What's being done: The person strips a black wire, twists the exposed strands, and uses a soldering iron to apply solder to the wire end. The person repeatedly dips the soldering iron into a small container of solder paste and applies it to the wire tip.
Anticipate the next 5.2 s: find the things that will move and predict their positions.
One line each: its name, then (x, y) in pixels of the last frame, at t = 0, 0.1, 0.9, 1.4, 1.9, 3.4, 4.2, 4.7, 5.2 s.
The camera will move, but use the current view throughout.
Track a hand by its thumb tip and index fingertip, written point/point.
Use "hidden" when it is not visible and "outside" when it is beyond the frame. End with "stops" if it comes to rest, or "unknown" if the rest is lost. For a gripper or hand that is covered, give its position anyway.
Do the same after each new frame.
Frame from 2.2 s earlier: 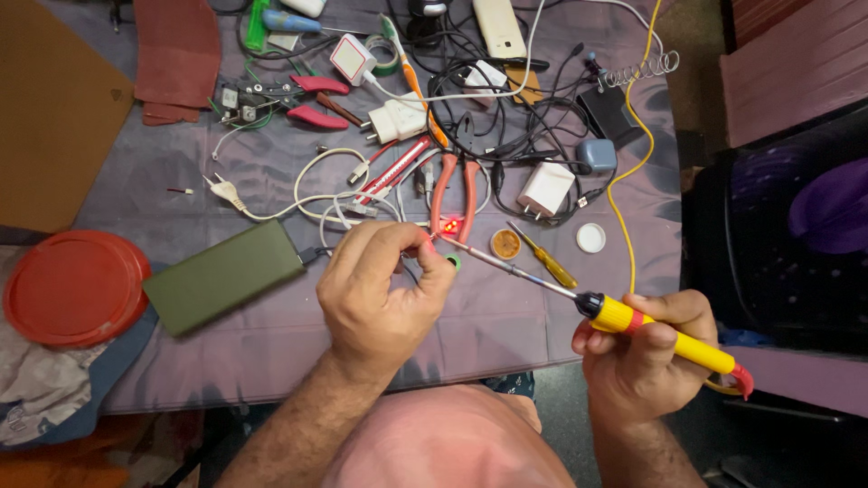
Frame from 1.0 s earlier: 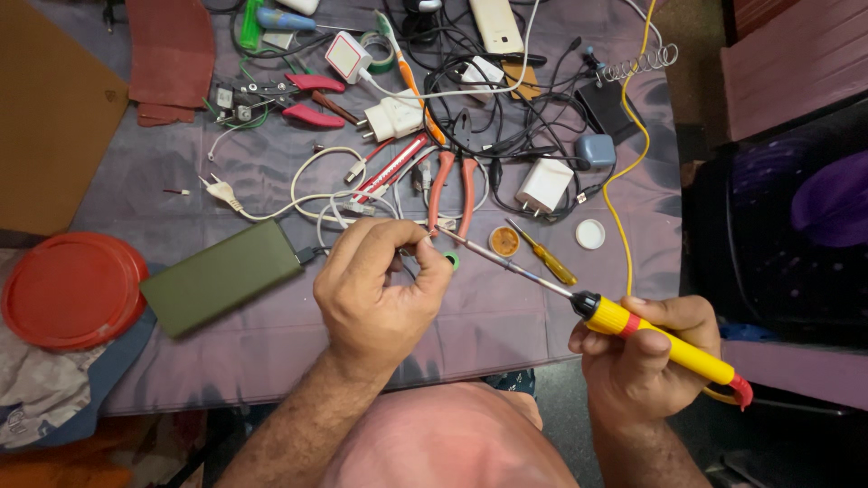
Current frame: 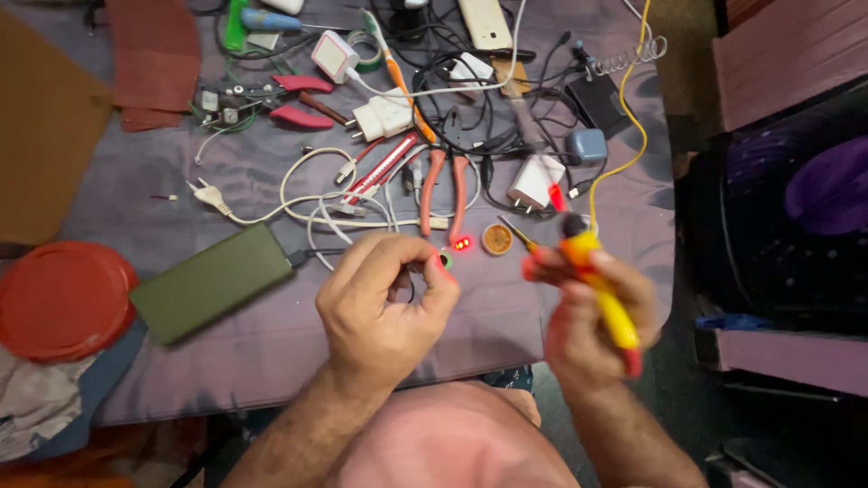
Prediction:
yellow soldering iron: (580, 247) (536, 239) (545, 246) (520, 255) (520, 273) (487, 291) (487, 291) (488, 292) (503, 294)
black wire with USB plug: (330, 251) (346, 250) (380, 255) (369, 262) (383, 263) (382, 255) stops
small LED: (462, 244) (474, 253) (508, 271) (491, 275) (490, 292) (467, 320) (468, 319) (468, 319) (477, 321)
left hand: (434, 258)/(426, 254) (443, 267)/(433, 263) (456, 293)/(445, 277) (416, 291)/(408, 283) (421, 319)/(417, 300) (436, 327)/(415, 308) (439, 329)/(426, 301) (441, 327)/(428, 306) (444, 323)/(437, 304)
right hand: (574, 297)/(602, 258) (515, 283)/(552, 249) (525, 281)/(559, 257) (498, 284)/(527, 258) (499, 301)/(527, 279) (480, 323)/(498, 296) (479, 322)/(499, 295) (481, 323)/(499, 295) (488, 324)/(518, 298)

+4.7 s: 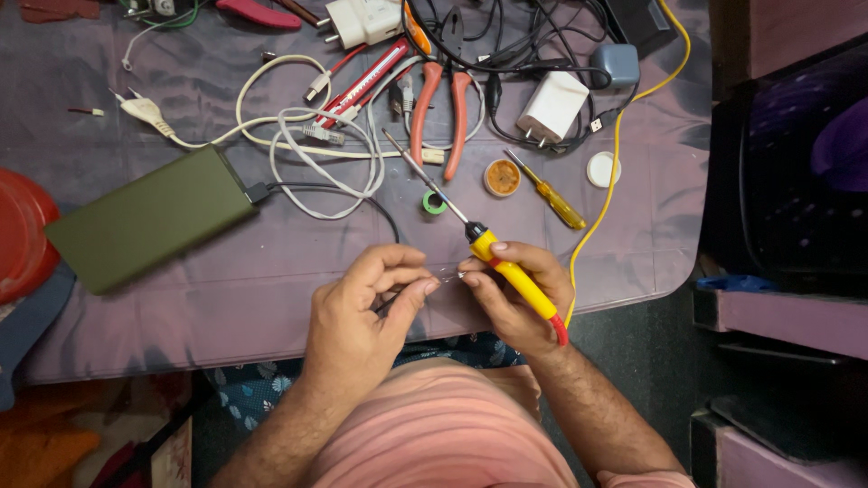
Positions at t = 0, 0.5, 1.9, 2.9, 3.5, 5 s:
yellow soldering iron: (484, 244) (501, 247) (502, 241) (549, 223) (511, 240) (634, 191)
black wire with USB plug: (362, 197) (358, 192) (357, 195) (362, 202) (368, 202) (412, 166)
small LED: (460, 274) (470, 276) (466, 267) (511, 248) (477, 266) (517, 163)
left hand: (428, 284)/(414, 259) (432, 280)/(424, 257) (430, 275)/(417, 250) (416, 271)/(405, 264) (466, 271)/(466, 254) (516, 162)/(516, 152)
right hand: (474, 278)/(496, 248) (482, 280)/(520, 252) (481, 274)/(521, 245) (523, 253)/(566, 228) (490, 272)/(534, 241) (622, 220)/(649, 199)

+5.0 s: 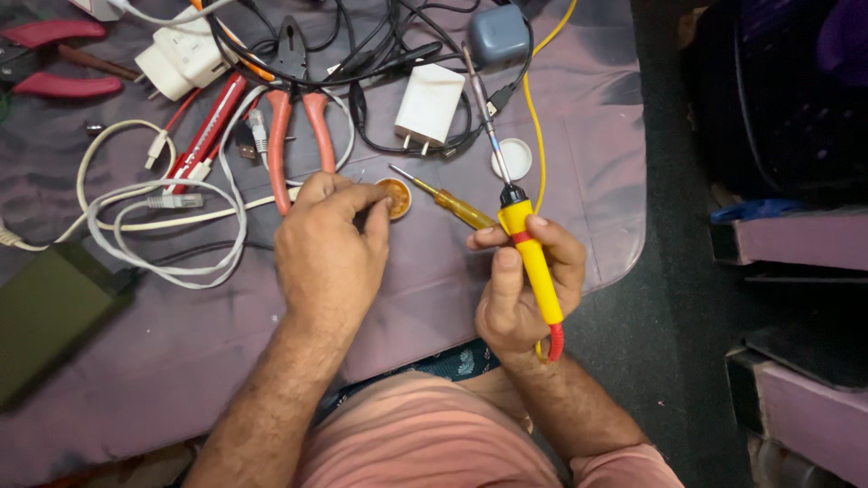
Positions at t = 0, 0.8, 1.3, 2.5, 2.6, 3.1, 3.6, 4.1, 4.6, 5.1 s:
yellow soldering iron: (517, 216) (571, 226) (578, 227) (552, 222) (548, 218) (584, 220) (581, 216) (558, 231) (548, 228) (493, 241)
black wire with USB plug: (251, 245) (250, 251) (255, 260) (180, 275) (142, 286) (265, 241) (267, 273) (275, 280) (273, 293) (271, 308)
small LED: (391, 201) (393, 199) (393, 199) (393, 199) (393, 199) (393, 199) (389, 219) (394, 217) (399, 242) (399, 246)
small round tin of solder paste: (395, 198) (395, 198) (395, 198) (395, 198) (395, 198) (395, 198) (393, 217) (397, 216) (399, 242) (400, 247)
left hand: (384, 204)/(381, 193) (356, 252)/(359, 234) (377, 295)/(378, 278) (347, 241)/(350, 219) (344, 218)/(348, 198) (373, 186)/(383, 178) (357, 214)/(354, 201) (373, 220)/(376, 216) (376, 240)/(372, 239) (379, 249)/(369, 249)
right hand: (508, 252)/(535, 223) (588, 260)/(603, 230) (600, 258)/(612, 222) (566, 254)/(581, 221) (563, 251)/(578, 219) (603, 247)/(610, 215) (597, 245)/(606, 213) (580, 257)/(589, 223) (566, 257)/(577, 224) (505, 273)/(515, 236)

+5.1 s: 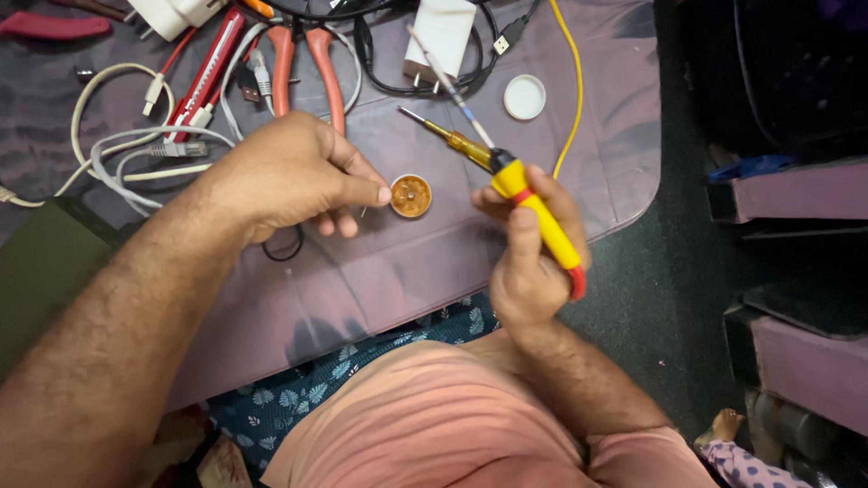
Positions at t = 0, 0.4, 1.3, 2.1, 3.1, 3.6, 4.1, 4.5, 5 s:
yellow soldering iron: (510, 179) (522, 180) (512, 186) (569, 236) (549, 243) stops
right hand: (524, 212)/(534, 174) (536, 209)/(545, 176) (527, 213)/(534, 180) (594, 244)/(590, 222) (571, 248)/(570, 231) (569, 249)/(568, 232) (566, 248)/(568, 231) (567, 248)/(567, 231) (563, 248)/(561, 231)

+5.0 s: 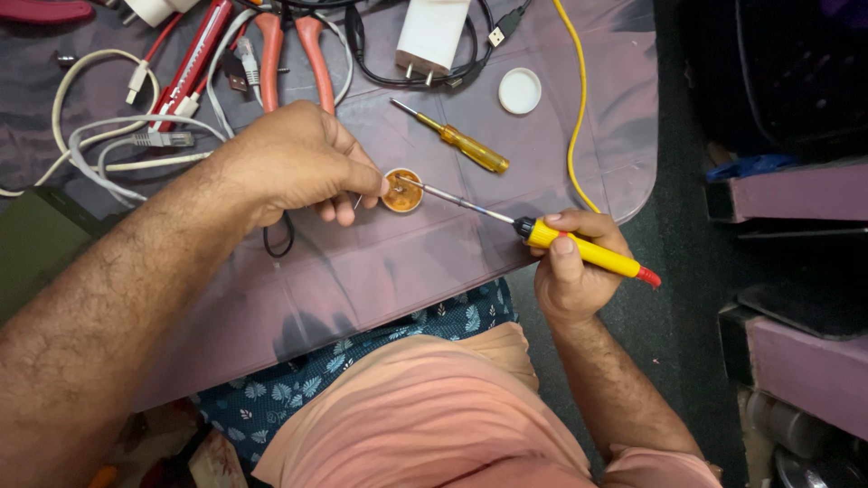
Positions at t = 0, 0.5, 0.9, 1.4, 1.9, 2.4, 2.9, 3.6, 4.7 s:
yellow soldering iron: (541, 233) (539, 232) (538, 231) (545, 230) (537, 223) (536, 221) (556, 211) (594, 80) (523, 71)
left hand: (376, 187)/(372, 192) (376, 188)/(370, 195) (375, 187)/(371, 192) (377, 184)/(371, 193) (375, 185)/(373, 192) (374, 184)/(372, 191) (370, 180)/(371, 190) (365, 174)/(366, 180) (373, 167)/(372, 179)
right hand: (561, 241)/(559, 223) (560, 239)/(558, 221) (560, 238)/(557, 220) (567, 237)/(564, 219) (558, 225)/(554, 212) (557, 223)/(552, 208) (582, 213)/(573, 196) (633, 47)/(599, 73) (540, 28)/(527, 63)

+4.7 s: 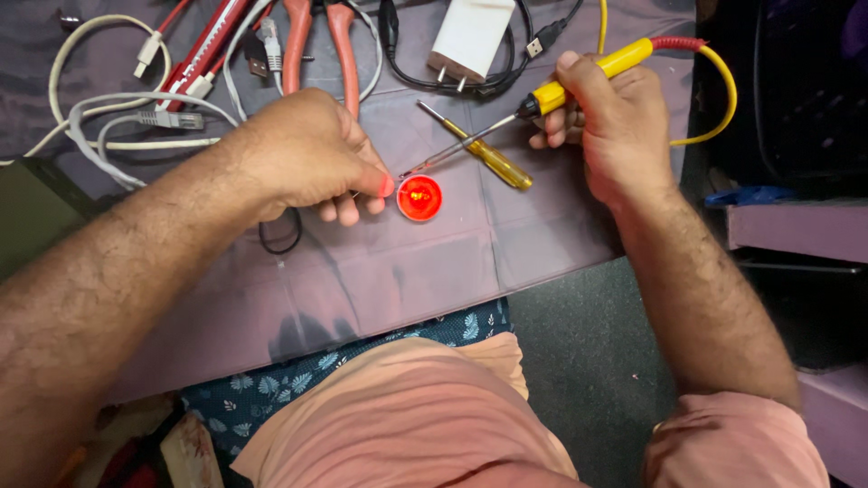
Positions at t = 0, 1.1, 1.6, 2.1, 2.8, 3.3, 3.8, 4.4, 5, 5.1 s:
yellow soldering iron: (548, 98) (550, 98) (549, 97) (552, 97) (552, 97) (553, 97) (555, 97) (569, 90) (578, 87) (578, 88)
right hand: (570, 57)/(553, 90) (571, 55)/(554, 88) (570, 57)/(554, 92) (571, 56)/(553, 90) (573, 56)/(556, 89) (573, 57)/(559, 89) (579, 58)/(560, 89) (600, 50)/(573, 82) (611, 48)/(581, 77) (610, 47)/(582, 78)

